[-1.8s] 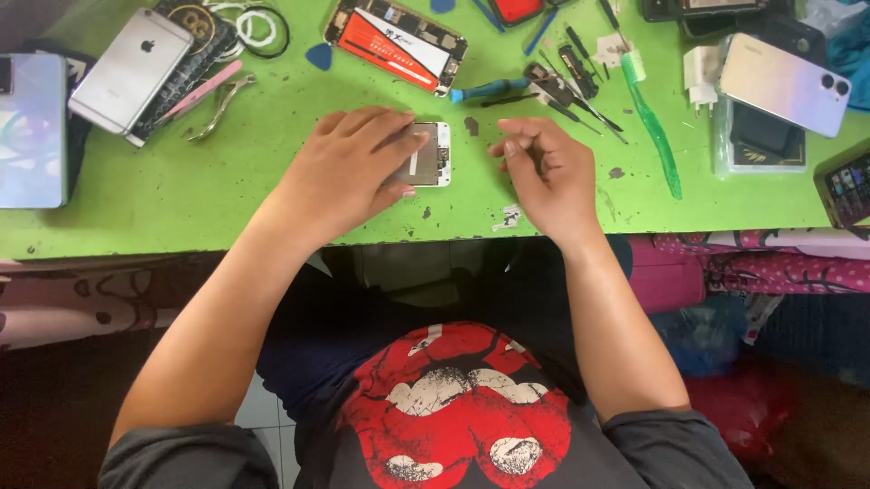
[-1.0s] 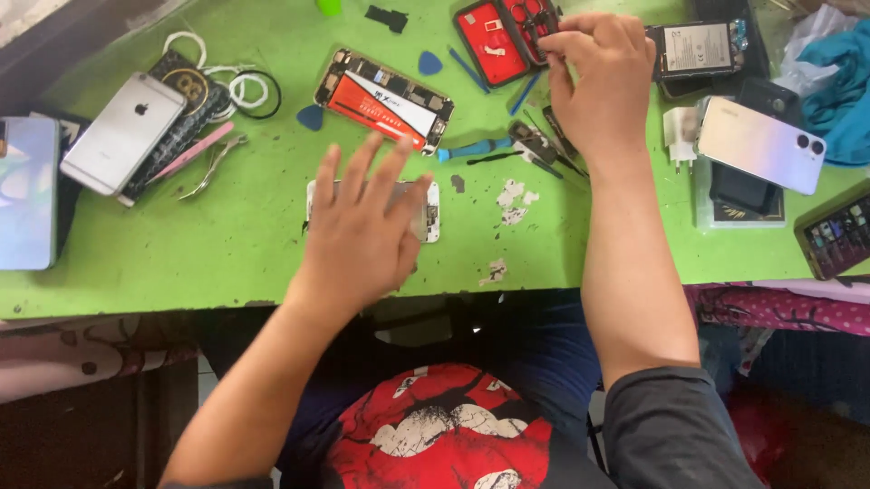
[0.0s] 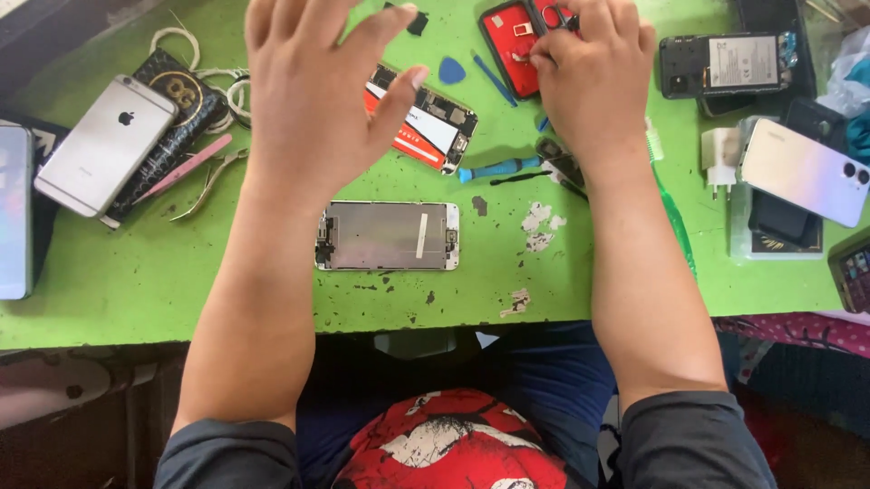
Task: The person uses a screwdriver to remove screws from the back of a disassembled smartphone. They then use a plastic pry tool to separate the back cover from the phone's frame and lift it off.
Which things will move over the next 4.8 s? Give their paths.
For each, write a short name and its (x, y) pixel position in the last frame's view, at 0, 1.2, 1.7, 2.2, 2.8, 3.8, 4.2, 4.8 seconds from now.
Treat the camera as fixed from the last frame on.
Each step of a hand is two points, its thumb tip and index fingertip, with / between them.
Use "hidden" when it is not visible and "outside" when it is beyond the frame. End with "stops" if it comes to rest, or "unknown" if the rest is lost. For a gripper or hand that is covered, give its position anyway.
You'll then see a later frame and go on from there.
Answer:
small metal bracket: (521, 57) hidden (494, 140) (468, 246) (462, 249) (451, 247) stops
left hand: (420, 59)/(401, 15) (520, 47)/(504, 53) (485, 139)/(474, 140) (462, 253)/(454, 247) (426, 234)/(424, 250) (413, 262)/(441, 244) (412, 262)/(440, 245) (415, 263)/(432, 246)
right hand: (535, 51)/(545, 50) (585, 31)/(565, 26) (505, 133)/(502, 134) (480, 237)/(477, 241) (469, 249)/(468, 247) (456, 252)/(463, 258) (459, 255)/(459, 257) (463, 245)/(459, 231)

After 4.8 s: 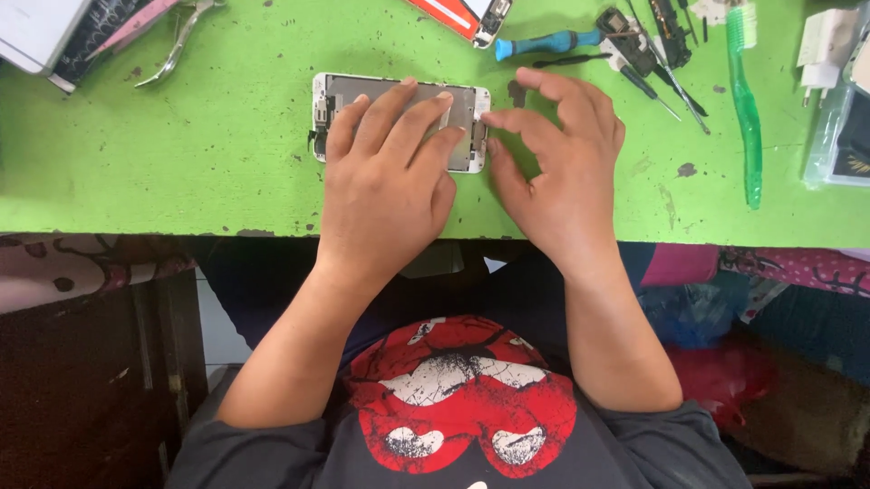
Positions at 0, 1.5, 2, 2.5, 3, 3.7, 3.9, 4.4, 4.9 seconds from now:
left hand: (434, 156)/(456, 136) (441, 155)/(473, 143) (440, 156)/(469, 137) (432, 153)/(469, 140) (428, 155)/(466, 137) (439, 150)/(471, 144) (443, 150)/(470, 144) (429, 155)/(458, 156) (442, 156)/(457, 152)
right hand: (492, 140)/(488, 121) (508, 147)/(506, 101) (509, 142)/(486, 123) (509, 147)/(512, 115) (508, 143)/(517, 108) (502, 142)/(487, 137) stops

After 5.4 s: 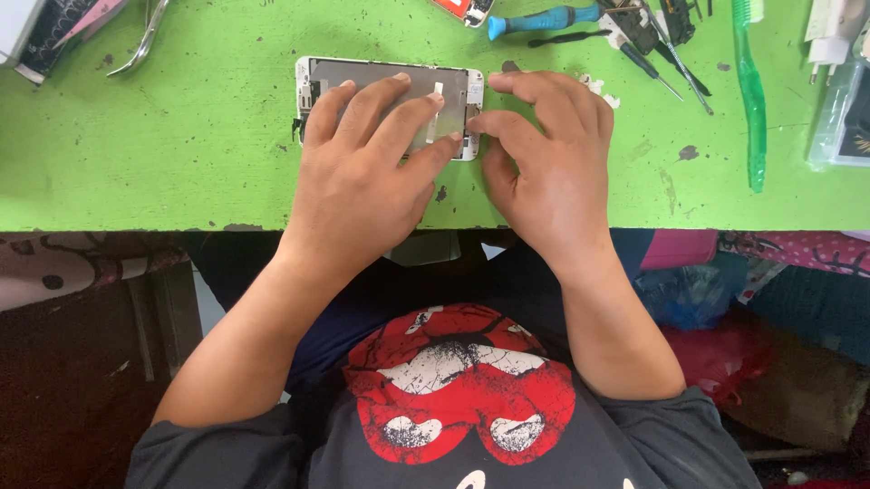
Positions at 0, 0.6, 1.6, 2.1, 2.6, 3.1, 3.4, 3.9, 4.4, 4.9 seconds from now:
white phone screen assembly: (389, 109) (389, 109) (392, 108) (382, 90) (388, 88) (388, 105) (389, 104) (388, 105) (389, 113) (389, 113)
blue-handled screwdriver: (548, 19) (548, 19) (548, 19) (548, 19) (548, 19) (548, 19) (548, 19) (567, 12) (747, 38) (819, 63)
black phone speaker module: (629, 22) (629, 22) (629, 22) (629, 22) (629, 22) (629, 22) (625, 35) (618, 56) (611, 77) outside
left hand: (432, 140)/(449, 140) (417, 155)/(455, 117) (446, 155)/(456, 118) (441, 132)/(472, 102) (445, 140)/(471, 101) (440, 155)/(458, 110) (441, 155)/(457, 112) (442, 160)/(457, 114) (544, 59)/outside (628, 2)/outside
right hand: (497, 130)/(476, 127) (499, 131)/(483, 133) (494, 122)/(480, 109) (476, 115)/(469, 96) (484, 126)/(474, 92) (606, 78)/(610, 51) (571, 34)/outside (588, 4)/outside (737, 54)/(753, 36) (822, 73)/(833, 64)

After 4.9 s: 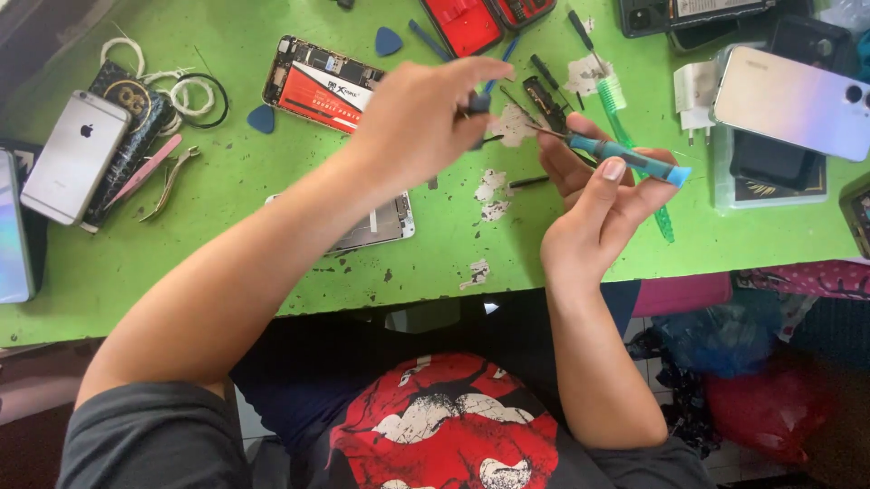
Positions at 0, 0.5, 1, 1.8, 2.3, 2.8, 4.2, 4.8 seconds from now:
blue-handled screwdriver: (618, 155) (574, 138) (569, 140) (492, 191) (467, 216) (461, 221) (480, 182) (468, 162)
left hand: (494, 121)/(505, 70) (435, 42)/(469, 10) (439, 51)/(465, 20) (385, 217)/(380, 215) (372, 224)/(366, 224) (377, 223)/(363, 227) (367, 285)/(342, 235) (373, 248)/(375, 206)
right hand: (617, 163)/(631, 153) (537, 151)/(653, 112) (538, 152)/(640, 111) (442, 198)/(573, 166) (431, 209)/(537, 203) (427, 211)/(523, 213) (431, 188)/(553, 158) (440, 174)/(511, 140)

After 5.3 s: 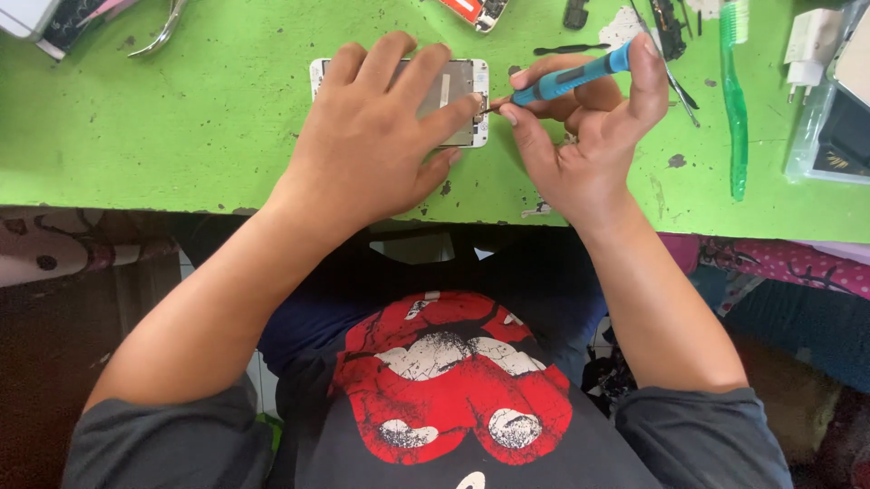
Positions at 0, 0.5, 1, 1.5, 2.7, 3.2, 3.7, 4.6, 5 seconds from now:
white phone screen assembly: (400, 103) (400, 103) (400, 103) (400, 103) (400, 103) (400, 103) (433, 83) (477, 176) (470, 174)
blue-handled screwdriver: (567, 80) (559, 79) (549, 86) (520, 70) (511, 92) (585, 69) (572, 91) (599, 102) (599, 102)
left hand: (445, 150)/(468, 97) (448, 149)/(463, 97) (447, 148)/(465, 96) (449, 156)/(459, 103) (445, 149)/(450, 105) (444, 153)/(451, 82) (461, 144)/(491, 20) (479, 126)/(499, 105) (467, 120)/(488, 114)
right hand: (513, 103)/(632, 49) (506, 102)/(619, 51) (502, 111)/(602, 61) (514, 84)/(558, 52) (504, 110)/(578, 80) (575, 77)/(611, 66) (559, 121)/(585, 84) (533, 102)/(504, 123) (524, 108)/(497, 127)

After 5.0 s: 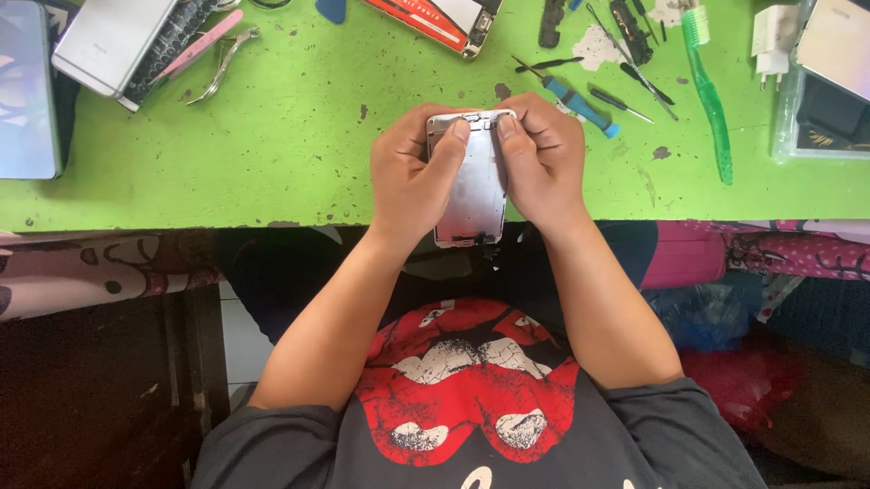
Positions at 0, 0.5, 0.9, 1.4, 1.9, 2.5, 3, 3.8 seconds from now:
left hand: (460, 127)/(477, 120) (456, 132)/(475, 116) (464, 133)/(475, 96) (464, 132)/(478, 103) (474, 136)/(488, 108) (475, 135)/(488, 107) (461, 132)/(477, 117) (462, 130)/(478, 112)
right hand: (508, 114)/(488, 133) (498, 118)/(492, 130) (486, 123)/(488, 118) (482, 127)/(487, 120) (496, 121)/(497, 135) (519, 127)/(500, 114) (484, 132)/(477, 121) (476, 131)/(466, 114)

